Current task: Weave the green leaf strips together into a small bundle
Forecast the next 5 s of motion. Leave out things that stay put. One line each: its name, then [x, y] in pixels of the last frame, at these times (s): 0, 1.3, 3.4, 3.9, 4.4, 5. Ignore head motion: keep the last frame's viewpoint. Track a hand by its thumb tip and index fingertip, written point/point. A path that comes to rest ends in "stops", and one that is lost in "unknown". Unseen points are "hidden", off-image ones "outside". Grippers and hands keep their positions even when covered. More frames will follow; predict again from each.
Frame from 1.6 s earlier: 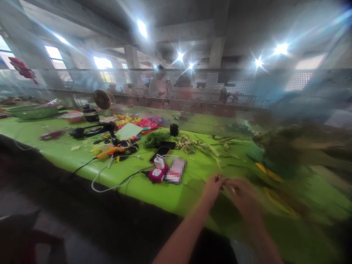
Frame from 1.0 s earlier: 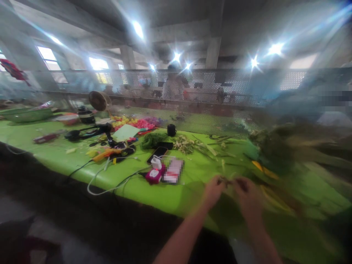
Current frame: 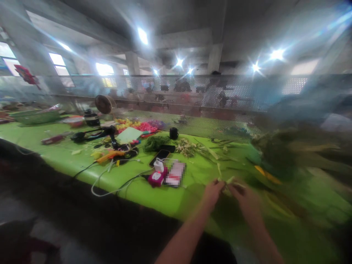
left hand: [225, 183]/[225, 186] [230, 192]/[230, 194] [229, 191]/[229, 194] [229, 192]/[230, 194] [230, 194]/[231, 195] [231, 192]/[233, 193]

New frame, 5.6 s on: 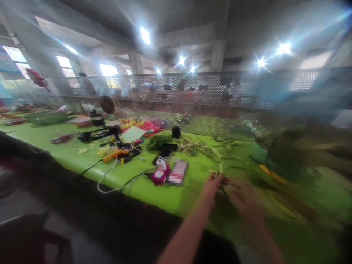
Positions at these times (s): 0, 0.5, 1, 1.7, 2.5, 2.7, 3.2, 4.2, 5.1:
green leaf strip bundle: [223, 183] [225, 183] [224, 184] [227, 184] [236, 187] [235, 186] [235, 187] [236, 185] [228, 183]
left hand: [223, 174]/[222, 176] [226, 176]/[226, 176] [222, 172]/[223, 178] [228, 177]/[228, 180] [240, 191]/[239, 191] [235, 192]/[235, 192] [237, 194]/[240, 196] [234, 183]/[237, 190] [227, 179]/[229, 183]
right hand: [231, 190]/[229, 183] [226, 187]/[225, 184] [226, 192]/[225, 193] [237, 185]/[236, 187] [243, 182]/[242, 183] [241, 182]/[242, 178] [237, 182]/[237, 183] [241, 182]/[240, 186] [231, 184]/[230, 182]

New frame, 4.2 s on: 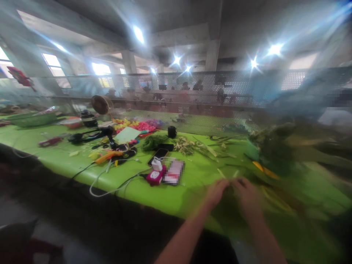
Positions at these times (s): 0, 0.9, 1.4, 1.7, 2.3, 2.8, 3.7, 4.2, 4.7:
green leaf strip bundle: [230, 183] [223, 181] [225, 182] [231, 185] [225, 180] [221, 179] [230, 183] [228, 182] [225, 180]
left hand: [228, 181]/[232, 187] [222, 177]/[224, 181] [223, 178]/[225, 183] [231, 184]/[234, 186] [225, 177]/[225, 177] [220, 173]/[219, 177] [229, 181]/[228, 184] [229, 183]/[229, 185] [223, 177]/[222, 177]
right hand: [235, 179]/[234, 183] [226, 182]/[225, 179] [229, 182]/[229, 180] [234, 182]/[234, 183] [227, 180]/[224, 180] [225, 180]/[223, 180] [236, 178]/[233, 183] [229, 180]/[229, 182] [229, 177]/[228, 176]

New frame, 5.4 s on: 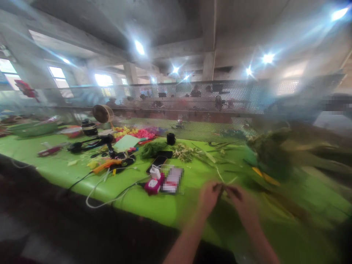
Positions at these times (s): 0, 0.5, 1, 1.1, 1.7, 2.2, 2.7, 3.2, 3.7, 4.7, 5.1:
left hand: [220, 186]/[224, 187] [224, 185]/[226, 189] [225, 187]/[226, 190] [224, 187]/[226, 191] [229, 193]/[233, 196] [229, 199]/[230, 202] [222, 185]/[223, 186] [223, 188]/[222, 187] [220, 183]/[220, 183] stops

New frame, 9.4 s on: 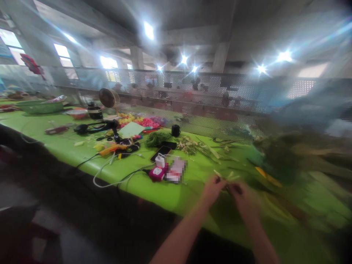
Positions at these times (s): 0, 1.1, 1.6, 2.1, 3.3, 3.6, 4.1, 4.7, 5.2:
left hand: [227, 182]/[227, 182] [227, 190]/[229, 193] [232, 192]/[232, 194] [228, 190]/[230, 192] [227, 194]/[227, 193] [225, 192]/[227, 192] [226, 194]/[227, 193] stops

